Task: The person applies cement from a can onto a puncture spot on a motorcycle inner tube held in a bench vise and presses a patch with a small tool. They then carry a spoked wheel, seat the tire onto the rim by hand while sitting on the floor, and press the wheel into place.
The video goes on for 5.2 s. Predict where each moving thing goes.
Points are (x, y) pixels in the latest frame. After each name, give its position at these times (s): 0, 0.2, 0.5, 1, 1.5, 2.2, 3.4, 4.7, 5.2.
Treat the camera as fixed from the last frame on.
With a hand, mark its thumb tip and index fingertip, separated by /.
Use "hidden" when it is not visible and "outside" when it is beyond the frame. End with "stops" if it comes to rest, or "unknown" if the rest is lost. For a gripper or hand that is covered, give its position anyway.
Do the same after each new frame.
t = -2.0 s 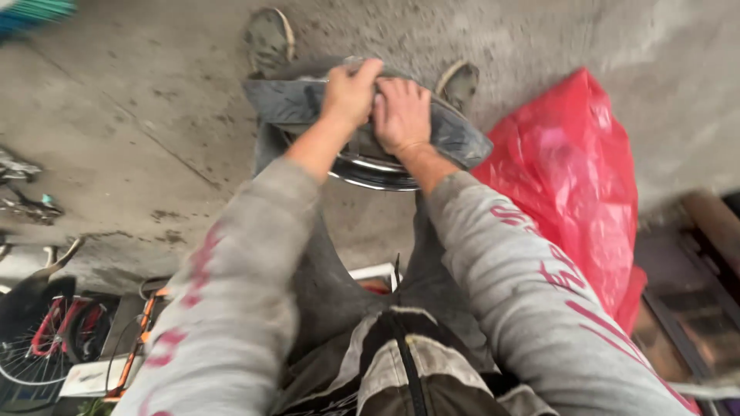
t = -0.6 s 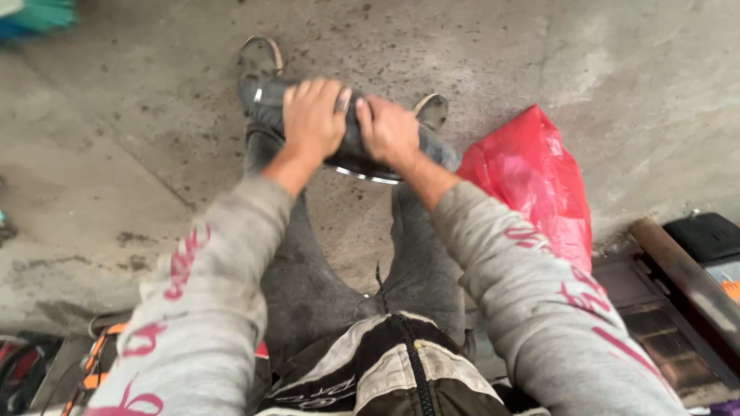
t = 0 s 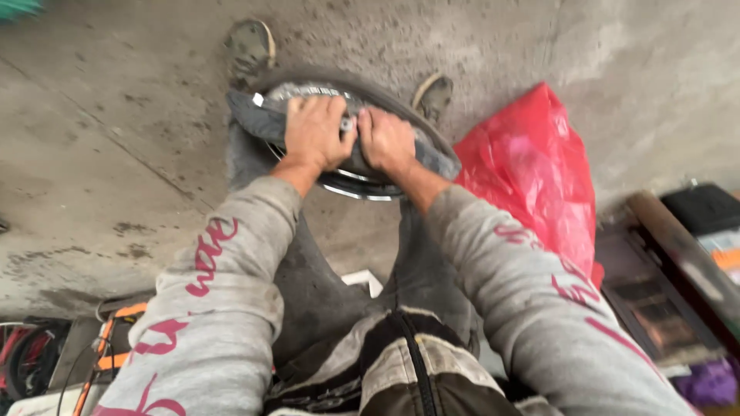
black motorcycle tire: (343, 127) (340, 125) (341, 121) (340, 110) (349, 113) (362, 112) (362, 157) (389, 162) (379, 173)
chrome spoked wheel rim: (343, 144) (340, 141) (341, 138) (337, 129) (343, 142) (355, 148) (338, 167) (359, 169) (356, 176)
metal tire lever: (345, 124) (339, 125) (341, 122) (340, 96) (345, 85) (322, 180) hidden hidden hidden
left hand: (355, 123)/(341, 110) (349, 124)/(336, 112) (347, 123)/(334, 109) (346, 111)/(338, 78) (346, 100)/(342, 77) (325, 152)/(327, 164) (367, 180)/(367, 176) (369, 169)/(351, 163) (385, 166)/(373, 155)
right hand: (360, 111)/(365, 120) (356, 132)/(363, 114) (352, 131)/(362, 110) (347, 113)/(358, 77) (349, 103)/(359, 83) (399, 104)/(406, 75) (381, 112)/(419, 100) (395, 132)/(441, 106) (387, 126)/(434, 112)

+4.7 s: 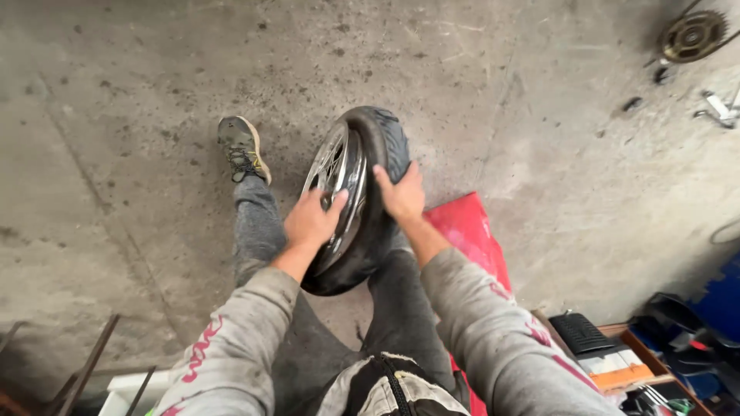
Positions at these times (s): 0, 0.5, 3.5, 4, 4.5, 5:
black motorcycle tire: (361, 199) (347, 213) hidden hidden hidden hidden
chrome spoked wheel rim: (335, 194) (319, 212) hidden hidden hidden hidden
left hand: (347, 194)/(326, 190) (353, 206)/(339, 199) unknown

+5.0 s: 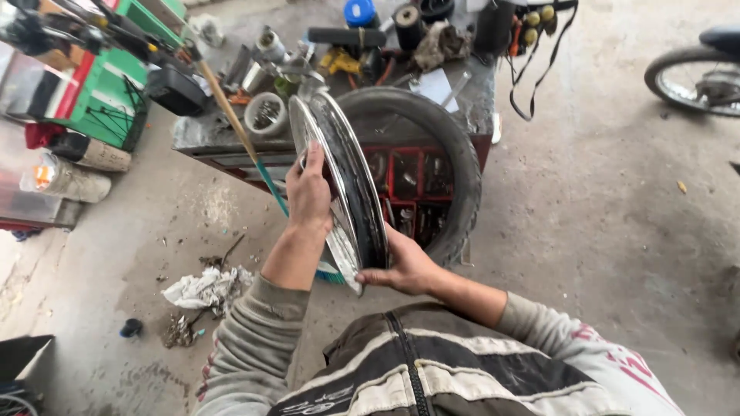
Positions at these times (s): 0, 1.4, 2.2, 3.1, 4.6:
chrome spoked wheel rim: (339, 191) (361, 194) (359, 192) (345, 185) outside
metal tire lever: (305, 164) (360, 176) (397, 79) (378, 84) (378, 84)
black rubber rim strip: (350, 191) (435, 205) (458, 226) (363, 192) (242, 318)
left hand: (311, 142)/(333, 143) (359, 110)/(377, 118) (390, 79)/(388, 70) (345, 173)/(358, 169) outside
right hand: (358, 277)/(358, 223) (398, 169)/(404, 161) (414, 165)/(419, 158) (409, 177)/(410, 174) (147, 373)/(146, 339)

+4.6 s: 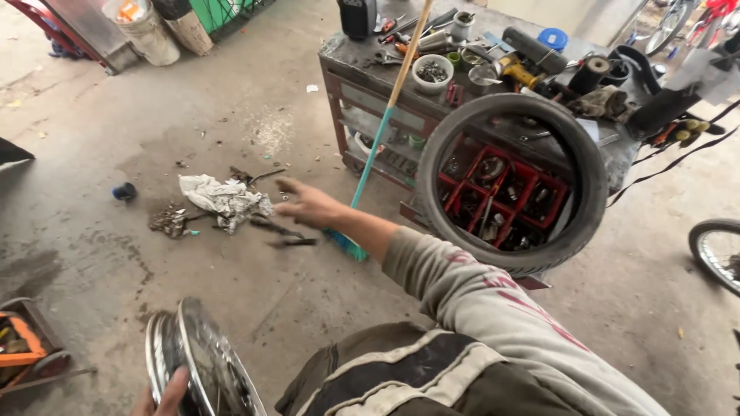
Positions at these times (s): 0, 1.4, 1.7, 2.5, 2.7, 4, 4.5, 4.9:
chrome spoked wheel rim: (202, 376) (533, 174) (539, 185) (512, 189) (482, 205) (514, 173) stops
black rubber rim strip: (277, 233) (246, 223) stops
left hand: (184, 366)/(188, 356) (544, 94)/(541, 96) (535, 107)/(533, 116) (481, 124)/(483, 136) (437, 101)/(437, 117) (433, 131)/(442, 145) (431, 129)/(439, 142) (422, 142)/(424, 147)
right hand: (279, 207)/(280, 181) (545, 277)/(565, 235) (552, 272)/(567, 247) (536, 270)/(556, 244) (541, 272)/(552, 252) (587, 217)/(594, 208) (587, 210)/(593, 204) (582, 210)/(590, 203)

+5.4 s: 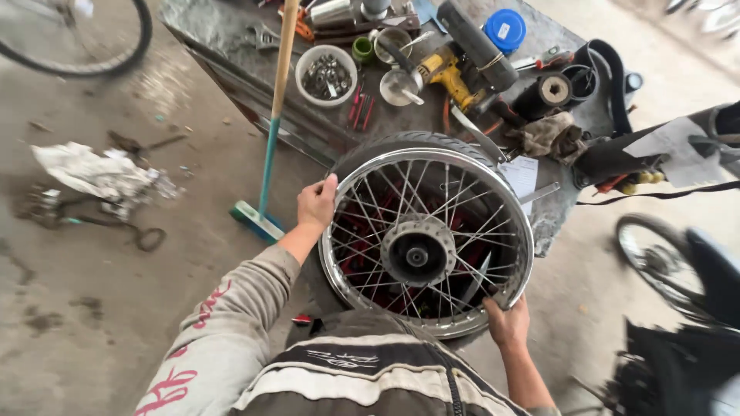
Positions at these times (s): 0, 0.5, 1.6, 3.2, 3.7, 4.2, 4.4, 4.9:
black motorcycle tire: (414, 237) (414, 237) (408, 236) (166, 294) (207, 290) (280, 277) (281, 268) (399, 241)
chrome spoked wheel rim: (424, 245) (460, 240) (402, 238) (135, 335) (181, 326) (254, 310) (266, 299) (377, 256)
left hand: (333, 177)/(333, 192) (330, 186)/(337, 192) (314, 177)/(317, 184) unknown
right hand: (487, 301)/(497, 289) (504, 298)/(514, 290) (518, 289)/(509, 281) (260, 314)/(299, 279) (297, 302)/(329, 265) (366, 297)/(394, 261) (400, 300)/(428, 269) (497, 310)/(514, 301)

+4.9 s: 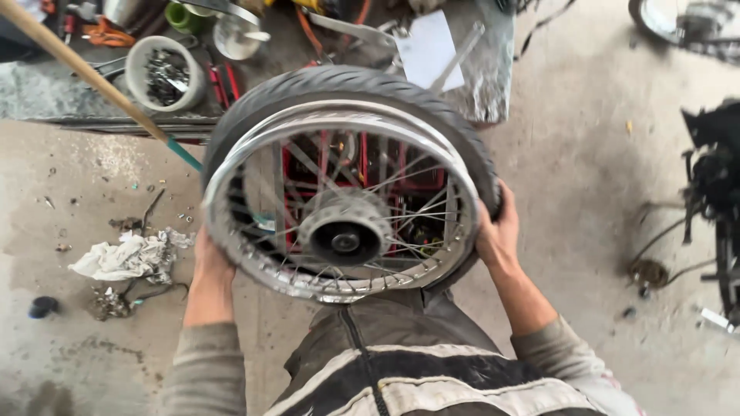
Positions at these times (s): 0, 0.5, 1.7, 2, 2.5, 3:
black motorcycle tire: (351, 183) (378, 157) (408, 156) (416, 152) (385, 154) (372, 145)
chrome spoked wheel rim: (343, 208) (373, 169) (419, 161) (435, 150) (400, 145) (378, 132)
left hand: (207, 210)/(221, 195) (226, 147)/(248, 154) (254, 138)/(258, 146) (234, 131)/(251, 136) (245, 135)/(255, 132) (240, 197)/(241, 203)
right hand: (474, 199)/(493, 178) (495, 156)/(501, 144) (507, 151)/(507, 144) (518, 173)/(532, 175) unknown

